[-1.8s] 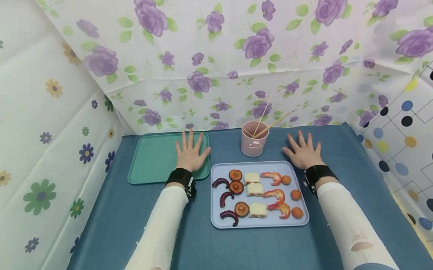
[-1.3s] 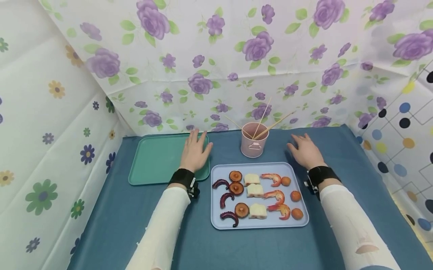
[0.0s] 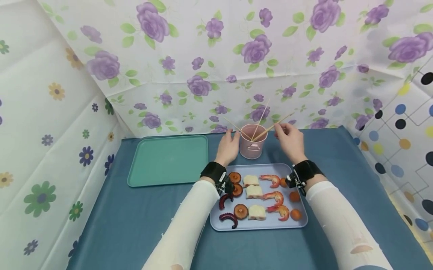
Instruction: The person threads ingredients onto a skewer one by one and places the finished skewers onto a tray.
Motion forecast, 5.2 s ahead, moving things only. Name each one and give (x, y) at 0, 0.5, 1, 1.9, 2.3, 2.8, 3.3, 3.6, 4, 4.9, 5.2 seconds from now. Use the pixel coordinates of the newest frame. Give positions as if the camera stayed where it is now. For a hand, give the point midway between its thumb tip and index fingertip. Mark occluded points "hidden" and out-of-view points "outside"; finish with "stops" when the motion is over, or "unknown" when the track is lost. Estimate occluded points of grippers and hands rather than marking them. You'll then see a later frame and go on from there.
bamboo skewer: (272, 126) (274, 125) (274, 126) (274, 126) (276, 127) (285, 126) (267, 148) (257, 159) (250, 163) (243, 164) (237, 162)
left hand: (232, 130) (238, 129) (243, 134) (242, 132) (240, 132) (229, 133) (225, 153) (229, 169) (227, 173) (220, 172) (216, 171)
right hand: (271, 127) (272, 125) (272, 124) (279, 123) (290, 120) (302, 120) (282, 140) (270, 151) (263, 155) (254, 159) (251, 160)

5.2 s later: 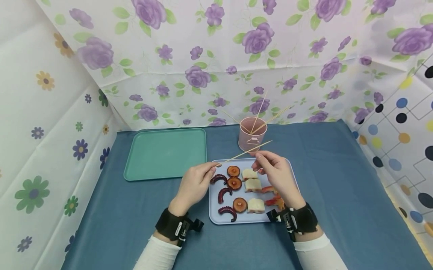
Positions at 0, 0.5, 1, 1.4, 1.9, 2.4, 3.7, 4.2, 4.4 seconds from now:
bamboo skewer: (237, 157) (232, 148) (224, 145) (222, 144) (221, 144) (221, 145) (225, 157) stops
dark red octopus tentacle: (219, 178) (219, 178) (219, 178) (216, 178) (216, 177) (223, 169) (257, 148) stops
left hand: (215, 165) (207, 162) (200, 160) (198, 160) (198, 160) (198, 160) (200, 166) stops
right hand: (250, 155) (231, 165) (215, 174) (214, 175) (214, 173) (219, 168) (252, 144) stops

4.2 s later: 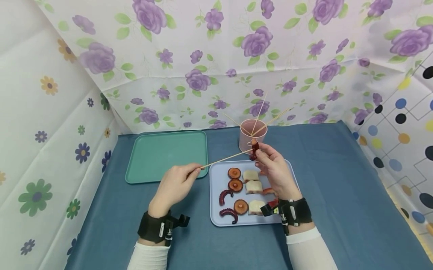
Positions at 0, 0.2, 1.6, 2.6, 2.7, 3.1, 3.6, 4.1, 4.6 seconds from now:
bamboo skewer: (225, 159) (225, 159) (209, 161) (210, 160) (210, 160) (218, 160) (231, 159) stops
dark red octopus tentacle: (256, 149) (255, 149) (237, 151) (237, 152) (237, 152) (236, 153) (221, 164) (218, 165) (216, 165)
left hand: (200, 168) (200, 168) (183, 173) (185, 171) (186, 171) (195, 170) (207, 173) stops
right hand: (252, 147) (252, 147) (236, 146) (235, 148) (235, 148) (233, 152) (218, 165) (214, 168) (213, 165)

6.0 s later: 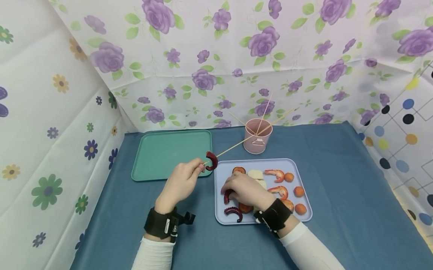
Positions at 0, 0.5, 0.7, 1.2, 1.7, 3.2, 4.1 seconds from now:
bamboo skewer: (229, 149) (229, 148) (228, 148) (224, 146) (225, 147) (233, 159) (236, 160)
dark red octopus tentacle: (227, 194) (226, 194) (225, 194) (232, 179) (254, 155) (265, 147) (258, 152)
right hand: (222, 192) (222, 193) (221, 193) (228, 177) (251, 153) (262, 145) (253, 153)

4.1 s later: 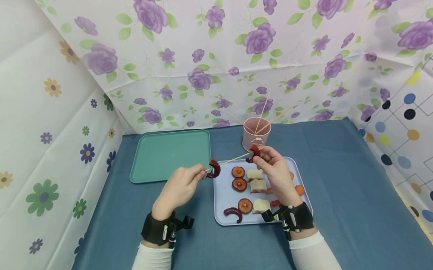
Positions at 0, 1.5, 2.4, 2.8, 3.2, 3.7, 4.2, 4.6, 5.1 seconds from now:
bamboo skewer: (233, 160) (237, 167) (237, 164) (229, 156) (225, 151) (225, 152) (228, 156) (230, 161) (232, 161)
dark red octopus tentacle: (216, 168) (219, 172) (218, 171) (211, 165) (208, 162) (208, 163) (211, 165) (213, 167) (214, 168)
dark red octopus tentacle: (256, 151) (238, 167) (237, 165) (229, 158) (225, 153) (222, 152) (226, 155) (228, 159) (229, 160)
dark red octopus tentacle: (234, 211) (234, 211) (234, 211) (234, 211) (230, 212) (229, 211) (229, 196) (256, 159) (265, 151)
right hand: (251, 153) (232, 168) (231, 168) (228, 190) (226, 213) (227, 210) (223, 194) (250, 155) (261, 148)

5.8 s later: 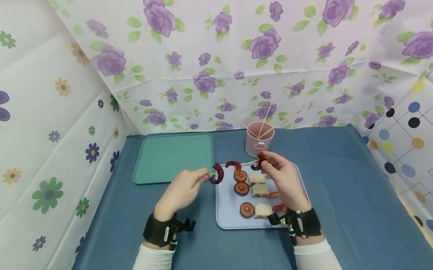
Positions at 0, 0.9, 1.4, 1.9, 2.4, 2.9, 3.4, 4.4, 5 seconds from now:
bamboo skewer: (237, 167) (240, 169) (239, 168) (239, 166) (239, 163) (240, 165) (242, 161) (171, 147) (147, 159)
dark red octopus tentacle: (220, 173) (223, 175) (221, 173) (220, 172) (220, 170) (221, 171) (227, 169) (169, 155) (145, 164)
dark red octopus tentacle: (235, 164) (239, 171) (237, 170) (237, 168) (230, 162) (234, 167) (239, 163) (173, 145) (149, 157)
dark red octopus tentacle: (261, 160) (259, 166) (256, 162) (255, 162) (255, 160) (256, 161) (257, 155) (179, 131) (151, 146)
left hand: (206, 179) (208, 181) (209, 177) (208, 176) (208, 175) (210, 177) (217, 173) (166, 164) (141, 171)
right hand: (257, 158) (253, 165) (244, 165) (241, 164) (236, 169) (233, 170) (237, 166) (238, 164) (234, 168)

